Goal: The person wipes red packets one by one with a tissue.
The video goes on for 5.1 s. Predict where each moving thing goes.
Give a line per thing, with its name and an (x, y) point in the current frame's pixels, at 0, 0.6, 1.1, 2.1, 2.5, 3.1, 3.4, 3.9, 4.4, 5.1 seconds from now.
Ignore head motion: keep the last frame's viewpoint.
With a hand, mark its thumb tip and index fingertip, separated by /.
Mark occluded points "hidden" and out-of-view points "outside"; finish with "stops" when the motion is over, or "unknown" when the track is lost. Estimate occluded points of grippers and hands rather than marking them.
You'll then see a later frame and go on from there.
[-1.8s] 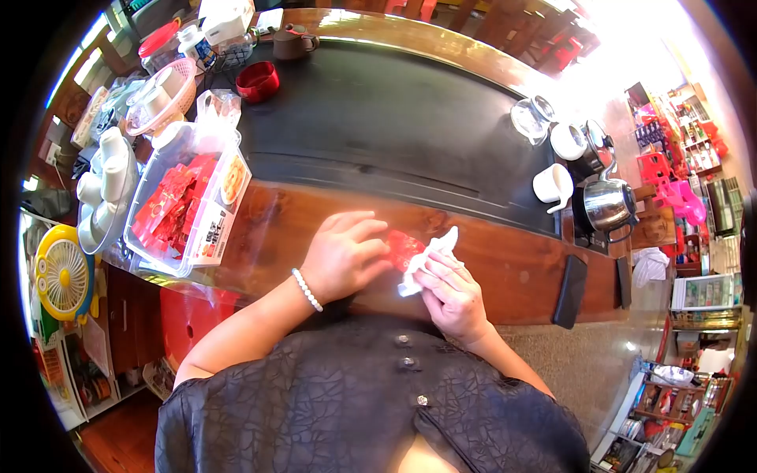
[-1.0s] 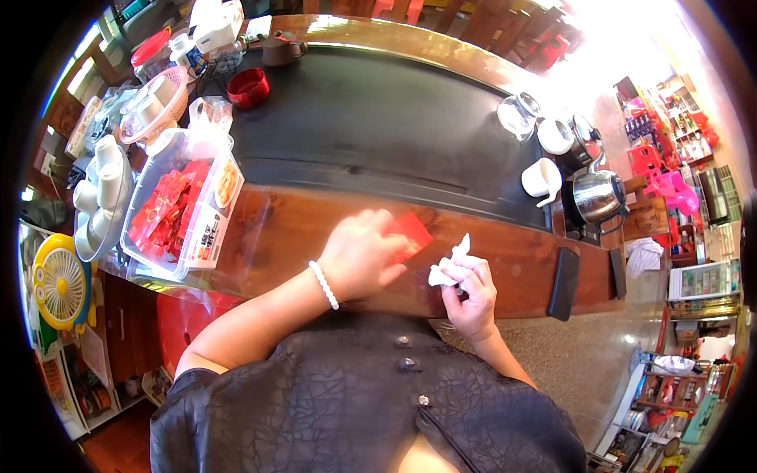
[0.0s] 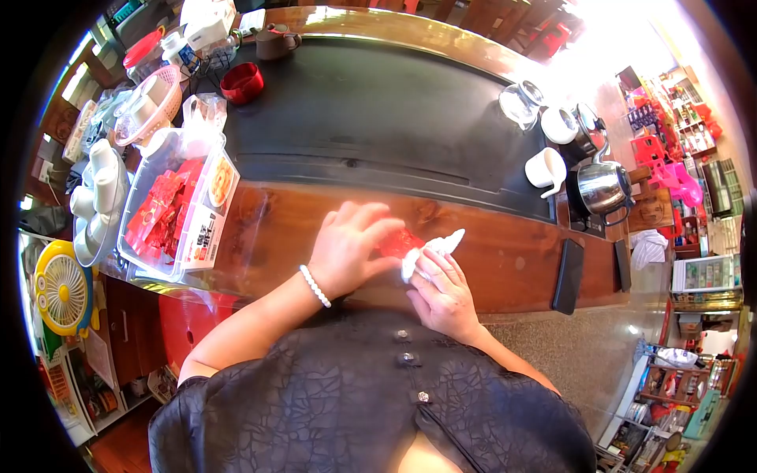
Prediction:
red packet: (396, 242) (389, 246) (382, 249) (389, 242) (379, 209) (387, 153) (384, 133) (373, 119) (361, 113) (381, 128)
white tissue: (428, 253) (394, 231) (417, 259) (424, 262) (381, 266) (396, 107) (417, 121) (439, 117) (443, 115) (423, 128)
left hand: (392, 263)/(395, 223) (390, 259)/(383, 232) (382, 252)/(379, 247) (378, 242)/(372, 231) (371, 203)/(399, 194) (393, 119)/(425, 140) (378, 121)/(407, 137) (363, 114)/(392, 110) (350, 108)/(375, 102) (380, 124)/(399, 120)
right hand: (413, 293)/(410, 270) (397, 253)/(397, 233) (409, 264)/(416, 255) (428, 265)/(430, 261) (380, 274)/(389, 252) (399, 130)/(402, 98) (418, 133)/(409, 115) (459, 121)/(444, 102) (468, 120)/(449, 103) (423, 130)/(419, 111)

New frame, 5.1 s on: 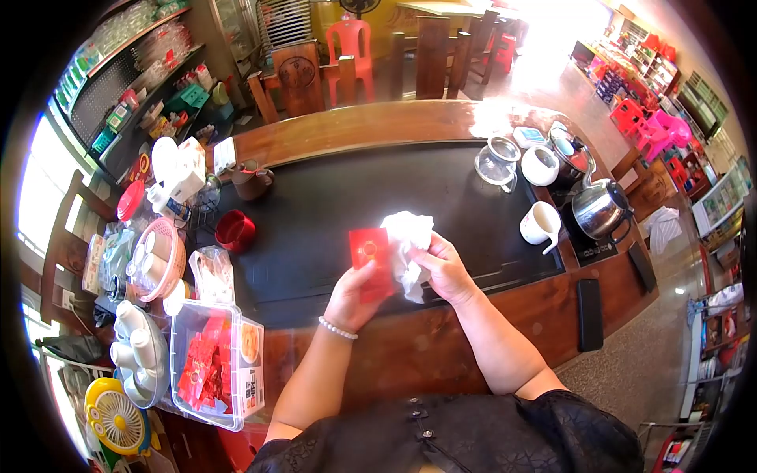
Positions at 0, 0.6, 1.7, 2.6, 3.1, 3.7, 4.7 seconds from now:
red packet: (371, 263) (362, 262) (401, 274) (405, 256) (393, 273) (363, 229) (366, 238)
white tissue: (409, 248) (393, 258) (416, 253) (423, 240) (411, 255) (376, 246) (397, 246)
left hand: (368, 263)/(385, 245) (346, 257)/(373, 235) (400, 283)/(412, 276) (398, 274)/(401, 262) (389, 278)/(394, 266) (380, 267)/(381, 252) (378, 259)/(374, 238)
right hand: (410, 252)/(401, 230) (399, 279)/(393, 230) (430, 231)/(415, 243) (437, 226)/(421, 239) (404, 251)/(404, 248) (387, 270)/(381, 237) (392, 265)/(394, 246)

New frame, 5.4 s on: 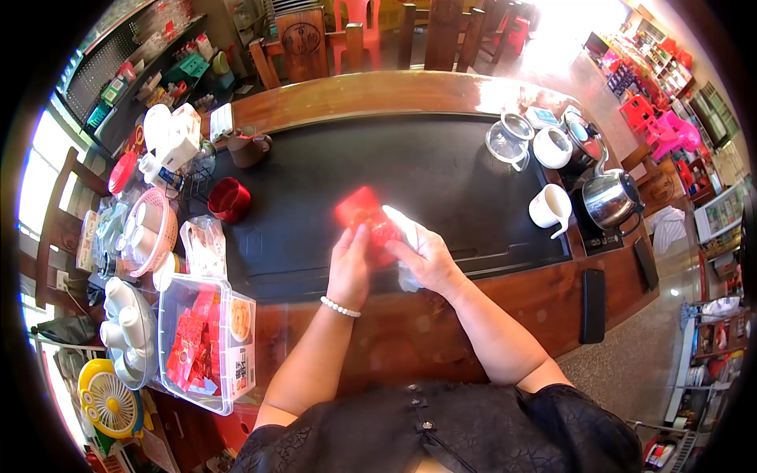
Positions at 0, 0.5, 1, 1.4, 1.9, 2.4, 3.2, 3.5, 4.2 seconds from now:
red packet: (369, 225) (379, 208) (372, 217) (394, 226) (391, 231) (388, 234) (391, 238) stops
white tissue: (406, 239) (417, 264) (417, 256) (419, 256) (417, 258) stops
left hand: (361, 225)/(375, 216) (379, 231)/(390, 220) (368, 230)/(378, 220) (387, 239)/(393, 228) (372, 232)/(377, 226) (371, 231)/(374, 231) (372, 233)/(374, 228) (371, 229)/(377, 225) unknown
right hand: (389, 239)/(389, 220) (394, 232)/(384, 237) (409, 219)/(399, 221) stops

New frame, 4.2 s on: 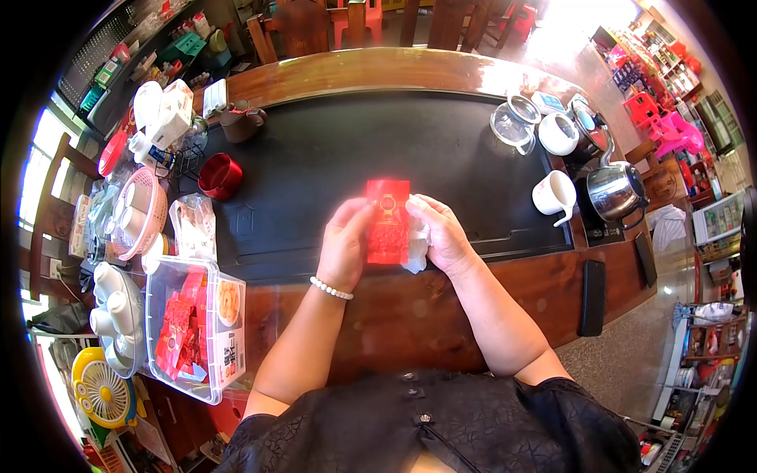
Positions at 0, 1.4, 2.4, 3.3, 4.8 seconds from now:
red packet: (387, 221) (389, 221) (391, 220) (391, 221) (398, 210)
right hand: (411, 199)/(398, 203) (411, 199)/(397, 200) (412, 198)/(398, 198) (412, 198)/(398, 198) (422, 194)/(412, 192)

